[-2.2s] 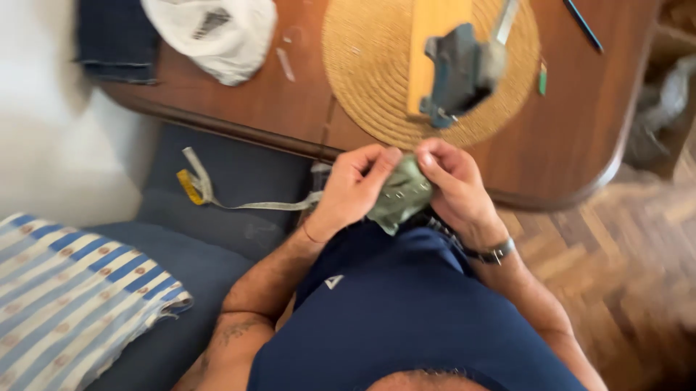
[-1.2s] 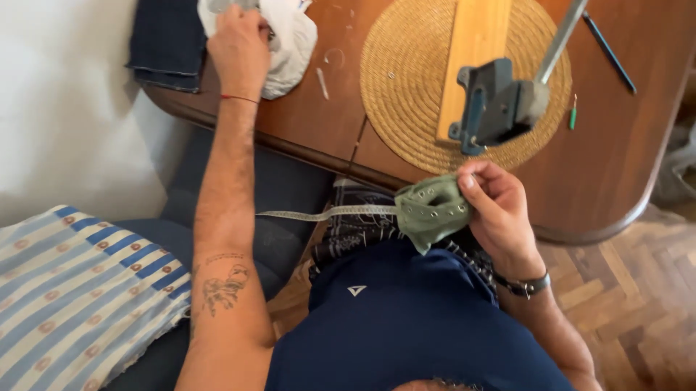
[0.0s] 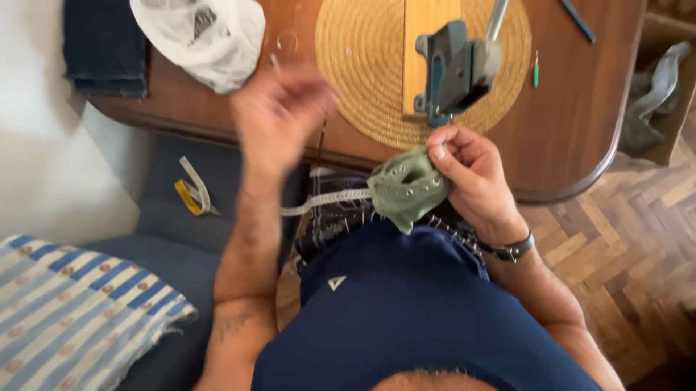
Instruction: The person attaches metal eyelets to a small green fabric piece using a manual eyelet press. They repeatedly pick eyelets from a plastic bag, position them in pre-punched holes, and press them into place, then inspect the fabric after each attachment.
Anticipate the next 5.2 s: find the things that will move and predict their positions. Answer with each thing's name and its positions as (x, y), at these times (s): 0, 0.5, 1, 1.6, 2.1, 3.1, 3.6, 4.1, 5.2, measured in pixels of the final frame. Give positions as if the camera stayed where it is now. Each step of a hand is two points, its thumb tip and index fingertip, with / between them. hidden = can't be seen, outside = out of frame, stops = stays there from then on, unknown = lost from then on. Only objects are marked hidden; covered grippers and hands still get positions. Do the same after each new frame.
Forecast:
green fabric piece with eyelets: (408, 188) (410, 192) (414, 196) (413, 194) (421, 189) (454, 173) (454, 175) (434, 179) (443, 147)
small metal eyelet: hidden hidden hidden hidden (411, 159) (442, 158) hidden hidden hidden
left hand: (338, 91)/(326, 72) (413, 155)/(403, 137) (419, 176)/(402, 146) (409, 165)/(390, 147) (404, 160)/(403, 145) (447, 161)/(442, 154) (443, 164)/(436, 159) (433, 160)/(432, 159) (437, 118)/(434, 111)
right hand: (434, 147)/(432, 143) (417, 171)/(431, 148) (415, 164)/(432, 147) (412, 169)/(422, 144) (414, 165)/(421, 145) (439, 164)/(450, 147) (439, 165)/(441, 157) (436, 156)/(431, 154) (447, 117)/(445, 121)

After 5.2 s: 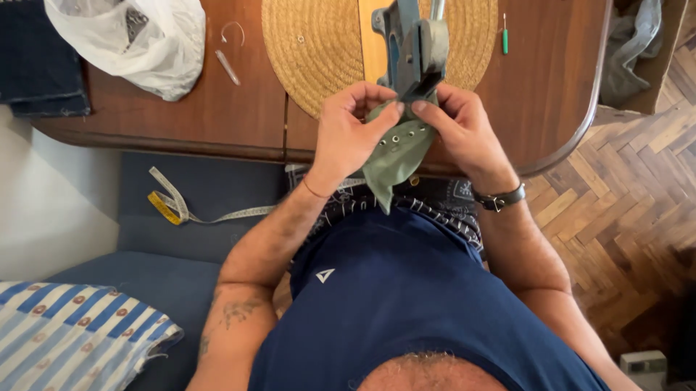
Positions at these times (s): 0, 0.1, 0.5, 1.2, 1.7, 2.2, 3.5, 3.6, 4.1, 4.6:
green fabric piece with eyelets: (396, 152) (398, 151) (396, 152) (397, 148) (407, 161) (405, 162) (401, 155) (401, 155) (401, 155) (413, 166)
eyelet press lever with blue handle: (438, 8) (438, 8) (438, 8) (438, 8) (438, 8) (534, 44) (464, 196) (464, 200) outside outside
left hand: (399, 108)/(395, 99) (401, 103)/(397, 93) (396, 98)/(394, 94) (409, 109)/(399, 90) (406, 109)/(401, 88) (410, 113)/(402, 94) outside outside outside (405, 105)/(393, 89)
right hand: (410, 105)/(409, 109) (410, 99)/(410, 103) (407, 93)/(405, 98) (433, 79)/(432, 51) outside outside/(469, 58) (474, 265)/(460, 243) (490, 289)/(458, 251) outside unknown

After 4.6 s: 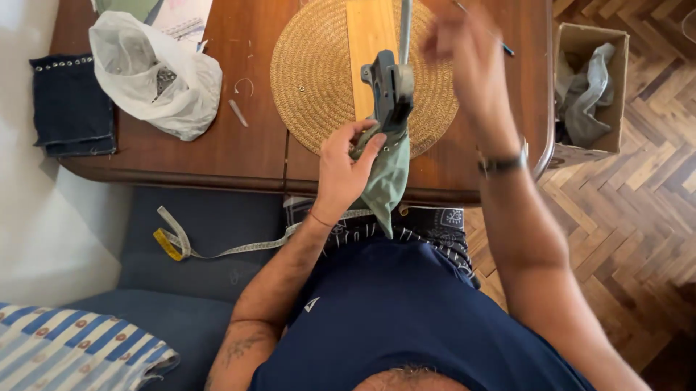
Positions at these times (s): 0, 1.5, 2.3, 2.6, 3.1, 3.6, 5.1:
green fabric piece with eyelets: (386, 174) (369, 207) (338, 208) (331, 211) (347, 204) (353, 192) (385, 225)
left hand: (386, 138)/(375, 126) (382, 177)/(383, 184) (358, 176)/(354, 185) (198, 105)/(201, 115) (168, 73)/(173, 77) (157, 70)/(150, 71) (399, 229)/(392, 222)

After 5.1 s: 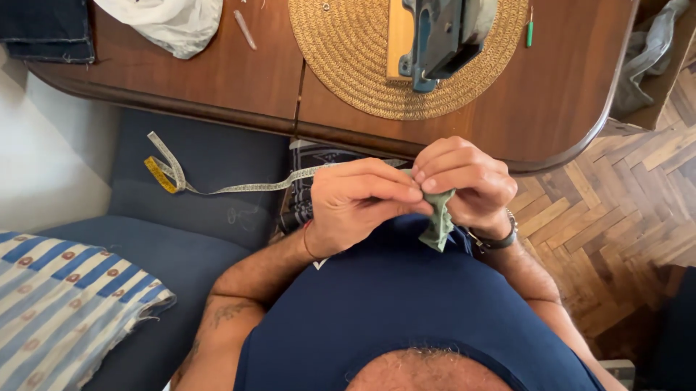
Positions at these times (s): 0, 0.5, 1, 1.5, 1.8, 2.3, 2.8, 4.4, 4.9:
green fabric piece with eyelets: (437, 213) (436, 206) (422, 211) (405, 191) (404, 189) (409, 186) (423, 142) (426, 153) (422, 161)
left hand: (431, 204)/(425, 195) (425, 190)/(416, 171) (419, 201)/(405, 174) (402, 163)/(386, 145) (402, 160)/(386, 142) (408, 159)/(386, 141) (418, 95)/(402, 99) (437, 87)/(427, 75) (436, 90)/(432, 68)
right hand: (413, 189)/(419, 186) (428, 188)/(423, 176) (416, 177)/(417, 168) (412, 164)/(416, 158) (406, 161)/(413, 153) (411, 156)/(416, 150) (433, 98)/(442, 97) unknown

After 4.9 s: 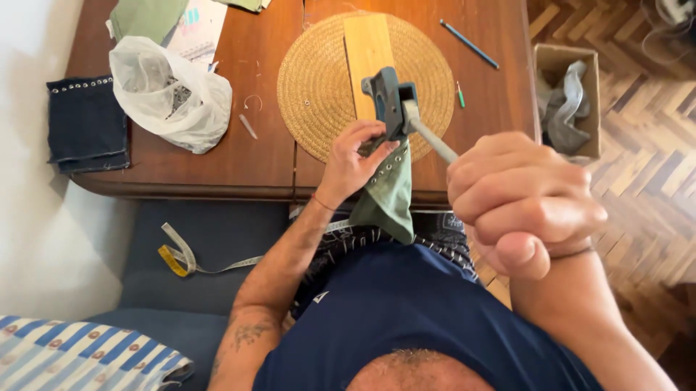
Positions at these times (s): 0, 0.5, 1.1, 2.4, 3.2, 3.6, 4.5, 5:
green fabric piece with eyelets: (386, 190) (392, 174) (392, 174) (460, 199) (431, 194) (399, 190) (396, 194) (384, 197)
eyelet press lever with blue handle: (462, 165) (464, 157) (436, 18) (397, 44) stops
left hand: (395, 148)/(388, 134) (399, 33)/(402, 11) (392, 36)/(385, 37) (437, 180)/(444, 155) (406, 165)/(406, 178) (372, 150)/(380, 138) (380, 181)/(371, 161) (363, 172)/(355, 163)
right hand: (512, 233)/(486, 230) (500, 245)/(495, 246) (479, 129)/(470, 147) (499, 174)/(483, 169) (477, 148)/(466, 155) (447, 155)/(443, 135) outside unknown

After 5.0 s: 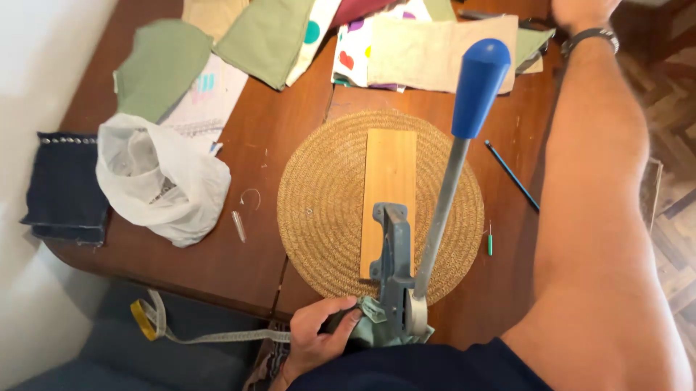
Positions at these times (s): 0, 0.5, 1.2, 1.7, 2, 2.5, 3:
green fabric piece with eyelets: (381, 328) outside (385, 325) (428, 386) outside (379, 354) (386, 358)
left hand: (359, 315)/(352, 303) outside/(398, 380) (311, 304)/(316, 300) (338, 377)/(345, 363) (388, 359)/(391, 356) (320, 322)/(327, 331) (350, 335)/(347, 314)

